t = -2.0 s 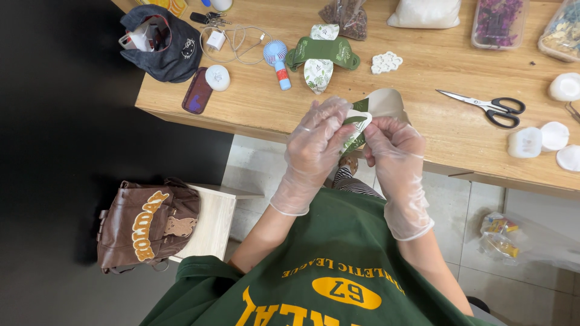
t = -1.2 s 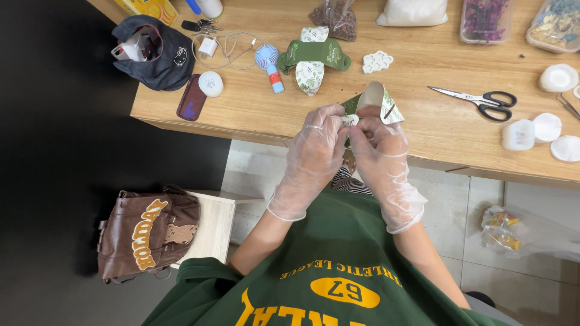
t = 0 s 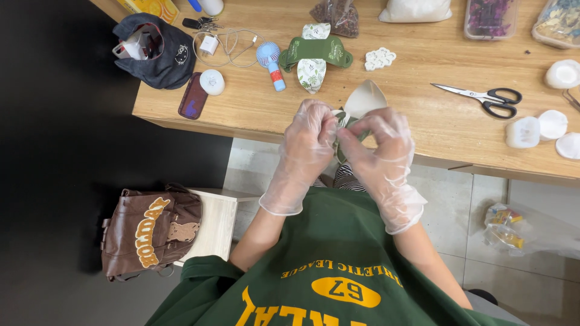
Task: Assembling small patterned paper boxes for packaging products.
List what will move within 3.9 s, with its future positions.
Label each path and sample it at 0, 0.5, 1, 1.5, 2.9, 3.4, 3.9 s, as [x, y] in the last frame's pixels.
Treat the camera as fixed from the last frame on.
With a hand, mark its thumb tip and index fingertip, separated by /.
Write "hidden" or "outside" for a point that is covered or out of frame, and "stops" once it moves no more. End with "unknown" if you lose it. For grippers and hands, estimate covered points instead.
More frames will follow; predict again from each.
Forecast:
green leaf-patterned paper box: [355, 116] [363, 108] [334, 120] [310, 91] [335, 119] [322, 132] [337, 140]
left hand: [333, 120]/[328, 116] [350, 129]/[347, 122] [320, 119]/[325, 101] [309, 110]/[316, 89] [336, 136]/[308, 98] [320, 131]/[306, 106] [329, 132]/[319, 107]
right hand: [344, 133]/[360, 130] [351, 129]/[357, 139] [399, 111]/[401, 107] [377, 68]/[377, 67] [340, 143]/[326, 129] [339, 136]/[343, 110] [363, 126]/[362, 93]

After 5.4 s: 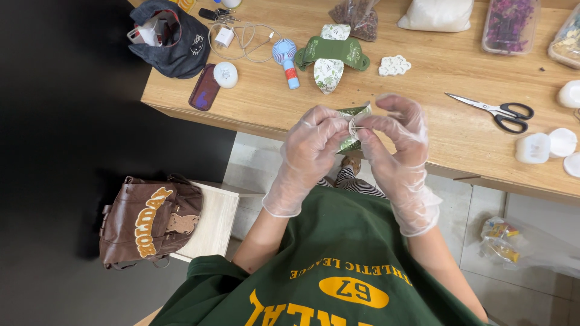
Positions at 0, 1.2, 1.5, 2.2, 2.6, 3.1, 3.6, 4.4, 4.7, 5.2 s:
green leaf-patterned paper box: [354, 129] [359, 130] [374, 118] [408, 101] stops
green leaf-patterned paper box: [331, 52] [331, 52] [331, 52] [331, 39] [330, 40] [365, 71] [325, 113] [335, 136] [333, 136] [370, 121]
left hand: [349, 132]/[348, 124] [355, 113]/[349, 101] [347, 114]/[337, 107] [351, 55]/[300, 36] [343, 59]/[304, 26] [361, 107]/[327, 54] [286, 102]/[325, 94] [324, 121]/[319, 86] [299, 111]/[309, 84] [356, 138]/[343, 98]
right hand: [360, 134]/[361, 122] [377, 125]/[379, 123] [390, 113]/[392, 110] [419, 138]/[427, 129] [425, 147]/[430, 141] [414, 108]/[418, 88] [355, 140]/[354, 134] [371, 126]/[378, 97] [387, 117]/[376, 95] [394, 117]/[391, 110]

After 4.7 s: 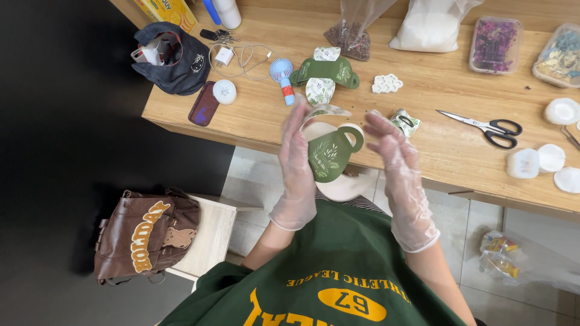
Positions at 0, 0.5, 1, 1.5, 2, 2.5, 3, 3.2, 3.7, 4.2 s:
green leaf-patterned paper box: [331, 154] [368, 141] [377, 153] [383, 155] [369, 159] [360, 164] [353, 162] [353, 162] [364, 151] [365, 141]
left hand: [297, 132]/[307, 105] [353, 159]/[340, 121] [361, 176]/[365, 136] [363, 178]/[371, 135] [368, 146]/[366, 135] [360, 146]/[359, 144] [349, 139]/[347, 143] [347, 144]/[344, 147] [365, 152]/[364, 139] [361, 145]/[361, 136]
right hand: [382, 140]/[372, 117] [390, 139]/[387, 132] [385, 144]/[382, 139] [391, 146]/[389, 138] [384, 148]/[378, 135] [385, 151]/[386, 146] [371, 155]/[376, 153] [373, 161]/[374, 158] [380, 157]/[376, 151] [382, 157]/[382, 148]

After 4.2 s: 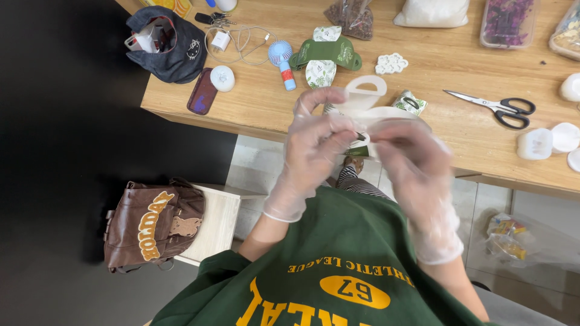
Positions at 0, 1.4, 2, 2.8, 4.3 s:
green leaf-patterned paper box: [361, 131] [333, 170] [332, 163] [348, 158] [354, 178]
left hand: [358, 135]/[358, 126] [312, 119]/[324, 133] [325, 113]/[332, 121] [343, 141]/[331, 116] [356, 167]/[357, 136]
right hand: [379, 147]/[380, 138] [355, 186]/[337, 162] [341, 159]/[345, 149] [371, 156]/[352, 147] [367, 152]/[370, 145]

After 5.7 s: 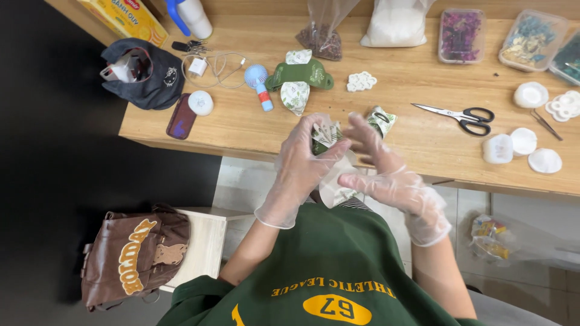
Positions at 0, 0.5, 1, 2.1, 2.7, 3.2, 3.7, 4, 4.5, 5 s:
green leaf-patterned paper box: [330, 152] [337, 128] [338, 119] [332, 112] [343, 127] [326, 137] [320, 114] [302, 87] [297, 116] [300, 134]
zip bag of brown pieces: [323, 31] [323, 31] [323, 31] [317, 46] [329, 57] [331, 49] [342, 41] [340, 49] stops
left hand: [349, 145]/[326, 123] [337, 119]/[321, 107] [334, 102]/[333, 98] [321, 107]/[312, 98] [342, 128]/[338, 108] [321, 119]/[322, 110] [309, 112]/[306, 111] [289, 81]/[286, 76] [279, 98]/[277, 96] [285, 118]/[281, 118]
right hand: [341, 182]/[353, 120] [417, 77]/[429, 62] [439, 70]/[450, 60] [300, 31]/[302, 37] [320, 46]/[316, 40] [324, 47]/[317, 35] [351, 30]/[345, 13] outside [310, 123]/[293, 126] [303, 128]/[294, 131]

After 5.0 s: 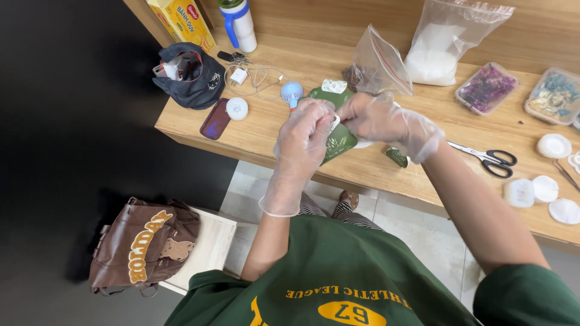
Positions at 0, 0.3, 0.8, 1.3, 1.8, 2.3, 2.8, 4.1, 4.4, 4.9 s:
green leaf-patterned paper box: [342, 139] [347, 136] [372, 153] [372, 159] [368, 165] [365, 158] [373, 141] [451, 165] [443, 172] [443, 172]
left hand: [334, 119]/[331, 119] [324, 120]/[326, 116] [351, 143]/[353, 132] [359, 146]/[365, 136] [360, 150]/[364, 142] [360, 145]/[358, 137] [353, 134]/[349, 138] [353, 154]/[349, 152] [347, 115]/[308, 93] [342, 109]/[312, 90]
right hand: [343, 135]/[333, 136] [390, 108]/[404, 82] [395, 143]/[391, 118] [383, 159]/[390, 111] [383, 156]/[371, 118] [371, 152]/[375, 149] [374, 155]/[378, 152] [462, 167]/[466, 166] [459, 173]/[469, 167] [454, 181]/[457, 181]

